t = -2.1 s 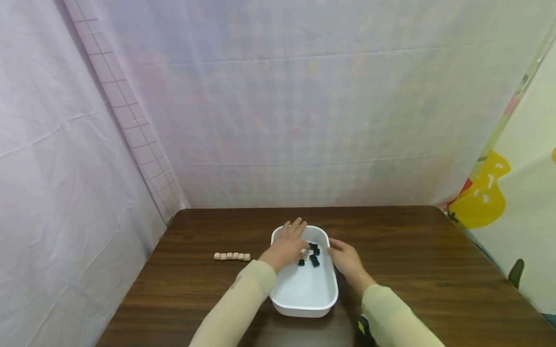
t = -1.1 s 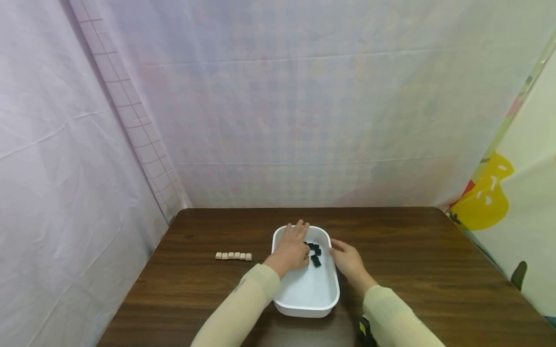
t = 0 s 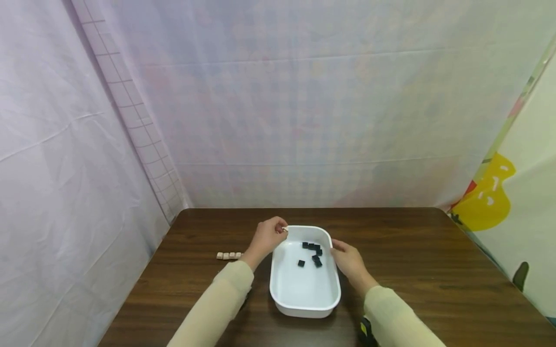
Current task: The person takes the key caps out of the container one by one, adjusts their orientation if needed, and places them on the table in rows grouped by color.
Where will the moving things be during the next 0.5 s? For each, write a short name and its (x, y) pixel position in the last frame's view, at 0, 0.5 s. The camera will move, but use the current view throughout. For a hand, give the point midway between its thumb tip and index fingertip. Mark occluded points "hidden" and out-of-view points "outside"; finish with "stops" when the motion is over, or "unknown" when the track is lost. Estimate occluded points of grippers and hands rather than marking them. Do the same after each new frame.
beige key cap: (283, 229) (266, 227)
left hand: (295, 228) (276, 227)

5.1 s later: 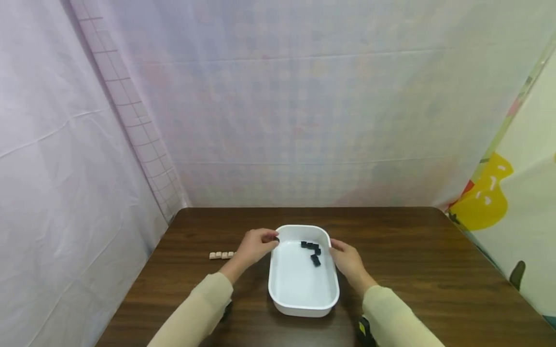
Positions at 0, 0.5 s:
black key cap: (276, 239) (246, 268)
left hand: (286, 237) (255, 268)

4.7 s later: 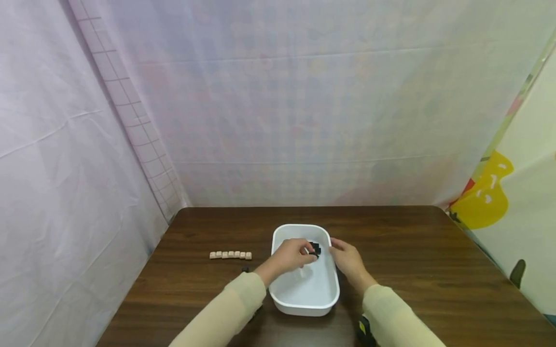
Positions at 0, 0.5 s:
black key cap: (311, 252) (299, 243)
left hand: (320, 254) (309, 243)

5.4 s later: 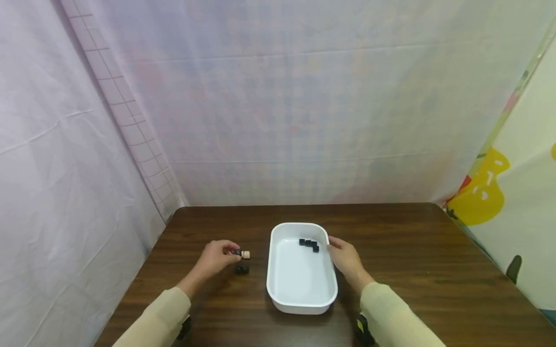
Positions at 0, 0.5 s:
black key cap: (239, 253) (232, 268)
left hand: (249, 252) (241, 269)

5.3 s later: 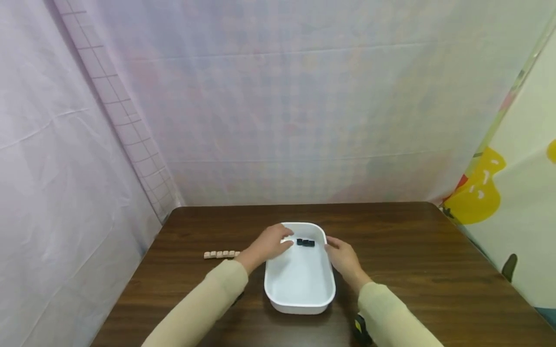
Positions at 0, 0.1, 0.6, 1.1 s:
black key cap: (300, 242) (300, 242) (297, 258) (299, 252)
left hand: (299, 237) (306, 238) (305, 246) (308, 253)

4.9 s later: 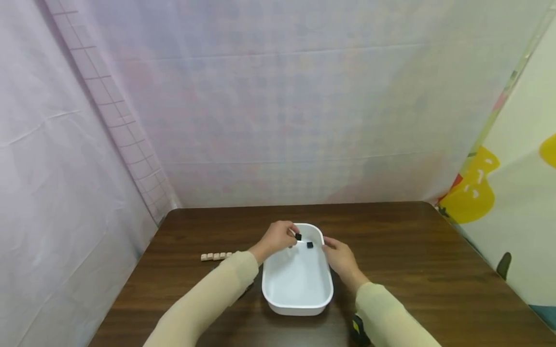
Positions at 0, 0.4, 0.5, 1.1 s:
black key cap: (298, 236) (305, 253) (305, 253) (296, 240)

